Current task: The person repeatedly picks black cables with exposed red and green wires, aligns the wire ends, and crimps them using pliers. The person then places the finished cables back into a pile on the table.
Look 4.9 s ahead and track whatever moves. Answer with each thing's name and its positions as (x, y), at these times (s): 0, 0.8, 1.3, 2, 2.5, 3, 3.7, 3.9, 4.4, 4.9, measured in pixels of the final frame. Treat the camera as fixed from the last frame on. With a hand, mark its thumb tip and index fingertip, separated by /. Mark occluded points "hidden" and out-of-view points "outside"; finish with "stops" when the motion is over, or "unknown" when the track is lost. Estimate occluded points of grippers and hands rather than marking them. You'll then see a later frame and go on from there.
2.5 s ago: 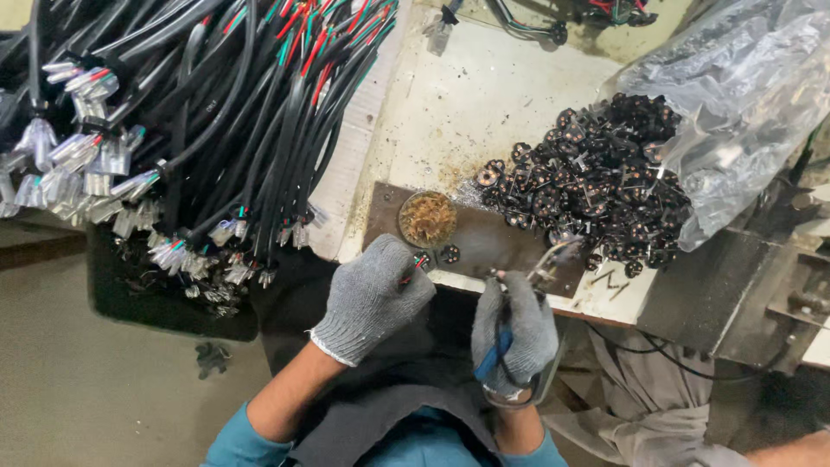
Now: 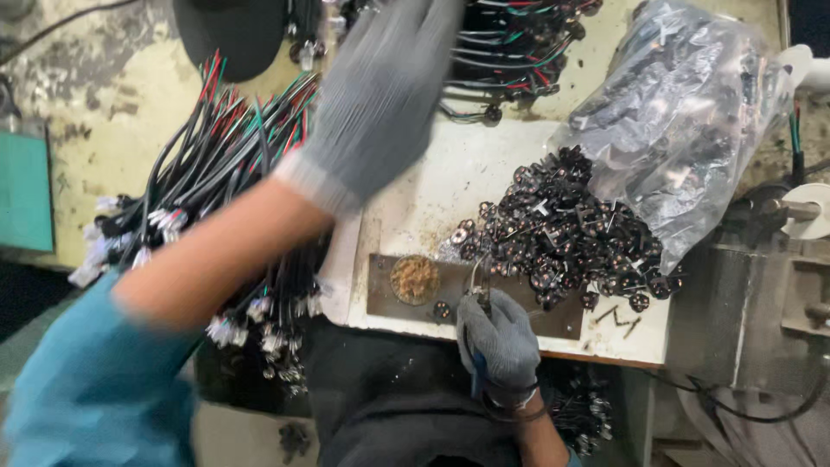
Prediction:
blue-handled soldering iron: (475, 331) (499, 351) (510, 367) (500, 354) (549, 323) (578, 320) (510, 362) (520, 348) (510, 345) (513, 347)
black cable with red and green wires: hidden hidden hidden (322, 256) (437, 361) (442, 356) (443, 373) (451, 368) (440, 370) (440, 371)
left hand: (419, 76)/(438, 23) (292, 233)/(263, 223) (277, 219)/(256, 216) (310, 280)/(306, 265) (436, 376)/(438, 370) (440, 363)/(440, 351) (443, 377)/(432, 371) (442, 370)/(441, 363) (445, 361)/(449, 352) (433, 374)/(437, 378)
right hand: (462, 309)/(465, 296) (471, 331)/(471, 321) (469, 351)/(466, 333) (468, 347)/(467, 329) (486, 323)/(494, 317) (515, 329)/(566, 306) (472, 376)/(502, 333) (478, 360)/(521, 316) (465, 359)/(506, 314) (460, 355)/(507, 313)

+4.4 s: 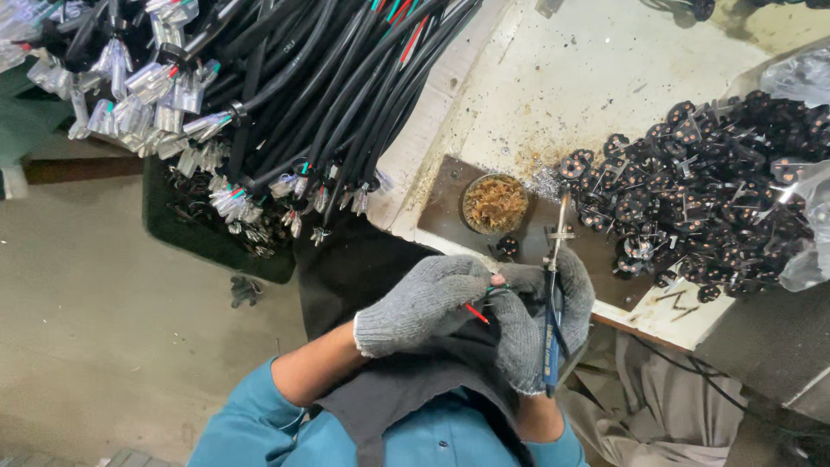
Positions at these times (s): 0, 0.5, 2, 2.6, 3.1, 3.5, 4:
blue-handled soldering iron: (552, 292) (557, 295) (561, 298) (547, 296) (549, 314) (552, 312) (533, 280)
black cable with red and green wires: (472, 298) (469, 298) (478, 291) (483, 294) (454, 301) (481, 301) (466, 264)
left hand: (493, 297)/(492, 285) (467, 302)/(465, 305) (473, 299)/(480, 290) (476, 306)/(476, 304) (477, 325)/(469, 304) (483, 311)/(478, 300) (468, 264)/(461, 256)
right hand: (497, 291)/(559, 258) (495, 287)/(560, 257) (511, 294)/(569, 268) (497, 301)/(549, 267) (504, 301)/(564, 282) (513, 295)/(576, 284) (503, 254)/(522, 248)

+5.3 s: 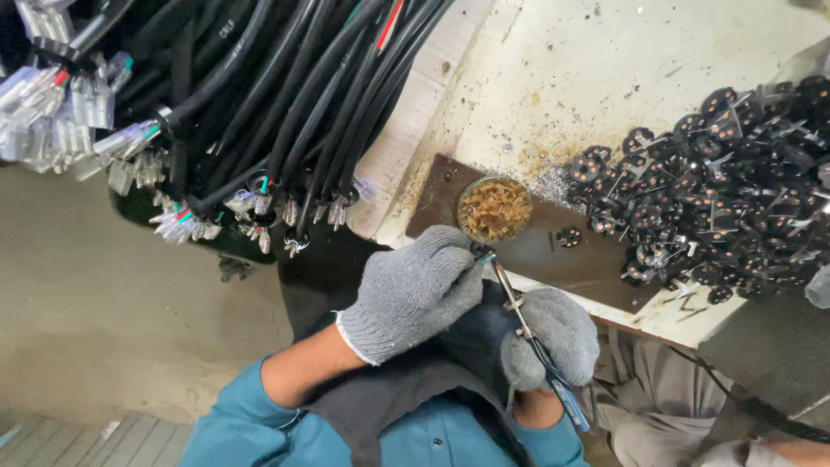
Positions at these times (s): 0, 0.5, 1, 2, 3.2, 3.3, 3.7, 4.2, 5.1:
blue-handled soldering iron: (534, 344) (541, 339) (550, 334) (531, 337) (567, 306) (568, 307) (568, 299) (580, 285) (585, 341)
black cable with red and green wires: (472, 265) (472, 263) (475, 267) (473, 263) (471, 257) (471, 257) (473, 253) (473, 243) (473, 256)
round black contact disc: (484, 253) (481, 253) (486, 258) (482, 254) (481, 251) (480, 251) (482, 247) (484, 236) (483, 248)
left hand: (481, 280)/(469, 265) (480, 271)/(462, 270) (485, 275)/(462, 276) (483, 275)/(464, 271) (480, 268)/(462, 267) (480, 269)/(462, 268) (479, 260)/(462, 265) (482, 256)/(462, 253) (479, 268)/(463, 261)
right hand: (519, 324)/(528, 307) (519, 318)/(527, 304) (529, 323)/(538, 297) (525, 325)/(529, 299) (556, 292)/(548, 276) (551, 298)/(561, 272) (558, 291)/(571, 259) (575, 274)/(588, 241) (534, 296)/(541, 279)

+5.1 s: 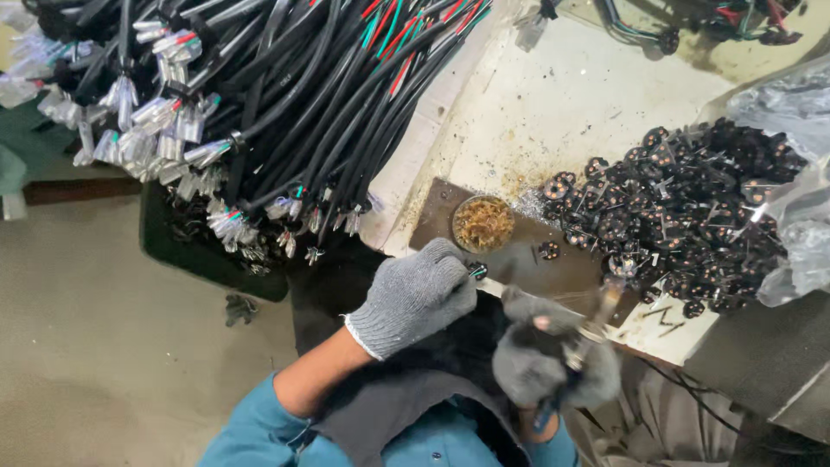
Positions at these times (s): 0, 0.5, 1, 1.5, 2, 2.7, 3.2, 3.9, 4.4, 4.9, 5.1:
blue-handled soldering iron: (575, 357) (582, 348) (547, 332) (540, 327) (565, 314) (501, 309) (494, 306) (528, 314) (529, 357) (540, 341) (539, 338)
black cable with red and green wires: (468, 275) (461, 303) (467, 314) (470, 308) (432, 258) (445, 286) (459, 268) (470, 278) (471, 281) (470, 276) (471, 273)
round black contact disc: (477, 270) (469, 282) (484, 295) (469, 287) (472, 284) (476, 280) (471, 278) (478, 268) stops
left hand: (474, 287)/(459, 279) (461, 325)/(458, 305) (474, 335)/(472, 313) (470, 327)/(466, 309) (452, 263)/(434, 258) (462, 285)/(452, 281) (461, 282)/(463, 271) (477, 288)/(462, 279) (481, 293)/(462, 284) (483, 289)/(460, 278) (483, 286)/(462, 278)
right hand: (525, 315)/(532, 301) (519, 318)/(521, 314) (493, 327)/(543, 303) (493, 319)/(549, 291) (520, 291)/(583, 285) (458, 300)/(489, 277) (472, 289)/(484, 273) (509, 310)/(532, 290) (509, 340)/(518, 320) (521, 324)/(521, 307) (518, 327)/(516, 308)

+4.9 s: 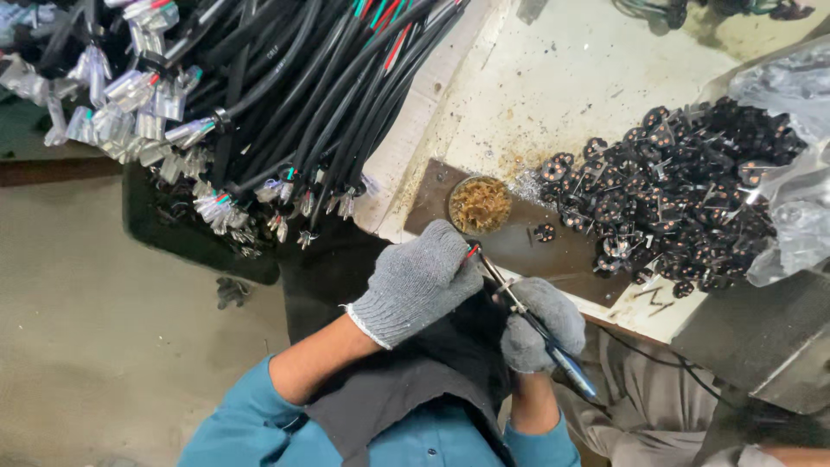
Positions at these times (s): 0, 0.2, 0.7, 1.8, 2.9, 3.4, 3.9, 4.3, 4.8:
blue-handled soldering iron: (533, 322) (532, 319) (548, 311) (529, 318) (551, 277) (543, 281) (541, 296) (544, 297) (621, 328)
black cable with red and green wires: (464, 258) (465, 255) (465, 257) (465, 258) (463, 234) (465, 229) (465, 245) stops
round black contact disc: (473, 246) (472, 246) (474, 245) (474, 247) (474, 227) (474, 224) (474, 236) stops
left hand: (477, 271)/(454, 260) (477, 268)/(456, 260) (478, 264)/(456, 258) (479, 265)/(459, 258) (479, 240)/(462, 230) (477, 236)/(461, 227) (480, 251)/(461, 244) stops
right hand: (515, 305)/(515, 289) (512, 308)/(510, 290) (538, 305)/(530, 281) (506, 299)/(506, 287) (535, 265)/(524, 243) (526, 263)/(521, 238) (520, 286)/(518, 265) (522, 288)/(519, 267) (580, 273)/(575, 256)

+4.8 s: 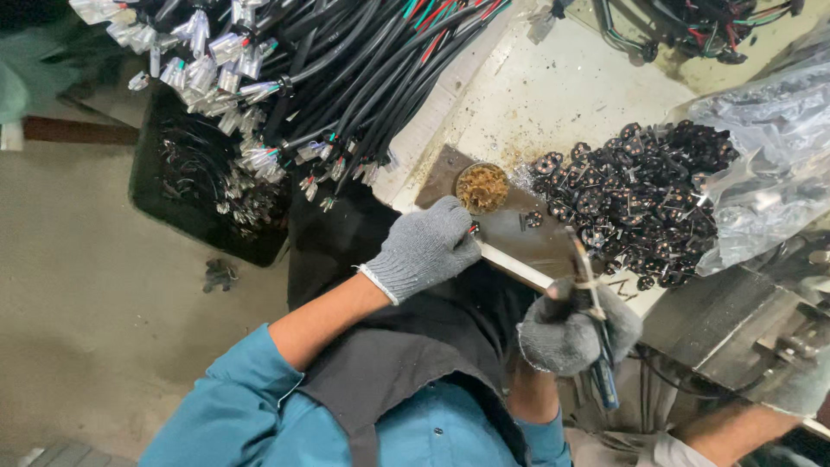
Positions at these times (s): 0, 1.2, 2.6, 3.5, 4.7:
blue-handled soldering iron: (594, 315) (517, 269) (515, 261) (515, 256) (580, 313)
black cable with red and green wires: (466, 235) (445, 228) (443, 227) hidden hidden
round black contact disc: (473, 228) (456, 216) (455, 221) hidden hidden
left hand: (476, 241)/(459, 232) (455, 228)/(440, 225) (453, 227)/(441, 222) unknown
right hand: (562, 266)/(559, 253) (509, 251)/(521, 241) (504, 243)/(516, 232) (505, 240)/(520, 227) (530, 287)/(553, 270)

